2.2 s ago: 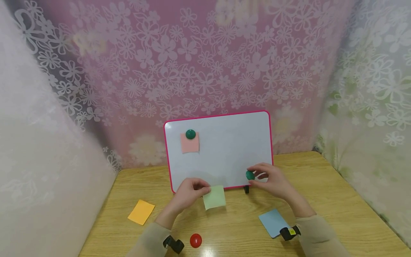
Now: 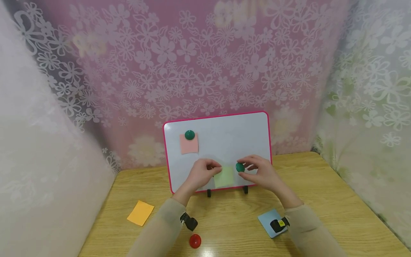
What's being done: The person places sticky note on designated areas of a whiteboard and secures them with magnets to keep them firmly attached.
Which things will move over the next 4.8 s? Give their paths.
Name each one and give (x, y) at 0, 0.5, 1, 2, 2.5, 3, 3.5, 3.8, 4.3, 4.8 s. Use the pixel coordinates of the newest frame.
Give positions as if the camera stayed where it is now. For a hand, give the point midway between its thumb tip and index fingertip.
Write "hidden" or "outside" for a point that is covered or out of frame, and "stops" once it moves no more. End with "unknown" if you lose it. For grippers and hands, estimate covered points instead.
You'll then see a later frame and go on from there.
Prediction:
light green sticky note: (223, 177) (225, 167) (224, 161) (223, 149) (221, 146) (221, 143) stops
round green magnet: (240, 168) (239, 161) (236, 157) (231, 143) (228, 140) (227, 136) (226, 134) stops
left hand: (226, 168) (226, 158) (225, 150) (225, 139) (222, 136) stops
right hand: (243, 169) (241, 162) (238, 158) (234, 144) (231, 140) (229, 137) (229, 135) stops

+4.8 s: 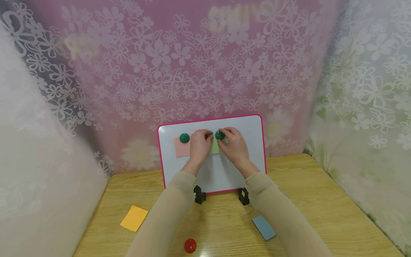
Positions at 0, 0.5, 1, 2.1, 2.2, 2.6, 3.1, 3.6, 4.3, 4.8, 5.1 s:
left hand: (217, 135) (217, 135) (215, 135) (220, 142) (220, 143) (221, 152) (220, 185) (212, 204) (193, 218) (191, 231) (195, 237)
right hand: (223, 135) (222, 135) (223, 136) (231, 146) (231, 147) (233, 156) (237, 175) (249, 186) (263, 197) (267, 206) (268, 210)

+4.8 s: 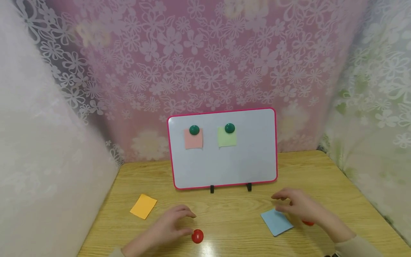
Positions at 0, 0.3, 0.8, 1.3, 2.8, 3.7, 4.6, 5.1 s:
left hand: (199, 224) (203, 230) (206, 234) stops

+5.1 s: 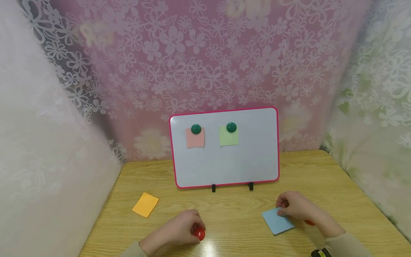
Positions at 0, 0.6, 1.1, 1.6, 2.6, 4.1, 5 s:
blue sticky note: (278, 221) (276, 219) (272, 215) (267, 209) (256, 203) (233, 195) (224, 188)
round red magnet: (199, 233) (199, 232) (198, 231) (198, 226) (198, 209) (200, 193) (200, 187)
left hand: (206, 235) (205, 235) (204, 234) (204, 228) (206, 211) (208, 194) (207, 188)
right hand: (281, 209) (281, 208) (276, 204) (273, 199) (262, 193) (241, 186) (232, 180)

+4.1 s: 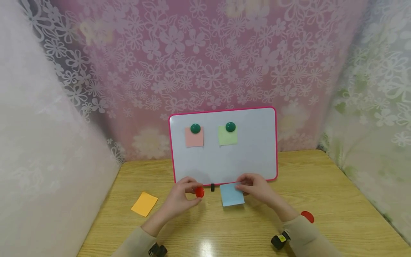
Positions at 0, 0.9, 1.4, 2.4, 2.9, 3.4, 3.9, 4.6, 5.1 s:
blue sticky note: (232, 194) (223, 187) (216, 183) (209, 178) (206, 174) (204, 170) (202, 169) stops
round red magnet: (200, 192) (200, 186) (199, 182) (196, 178) (195, 175) (195, 173) (195, 169) (194, 165) (194, 162)
left hand: (207, 193) (206, 187) (206, 183) (204, 179) (203, 176) (202, 173) (202, 169) (201, 164) (201, 161)
right hand: (240, 185) (231, 179) (224, 175) (218, 170) (215, 166) (212, 163) (209, 161) stops

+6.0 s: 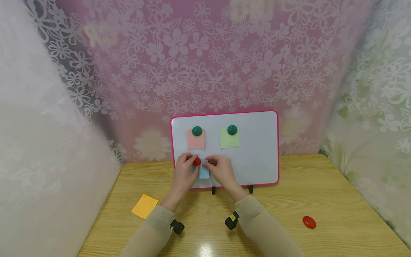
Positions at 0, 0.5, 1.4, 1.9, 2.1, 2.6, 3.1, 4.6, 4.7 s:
left hand: (203, 160) (203, 160) (204, 159) (203, 161) (203, 162) (203, 166) (202, 169) (202, 190) (200, 192)
right hand: (208, 161) (208, 162) (212, 160) (213, 162) (213, 163) (215, 166) (214, 171) (230, 185) (232, 186)

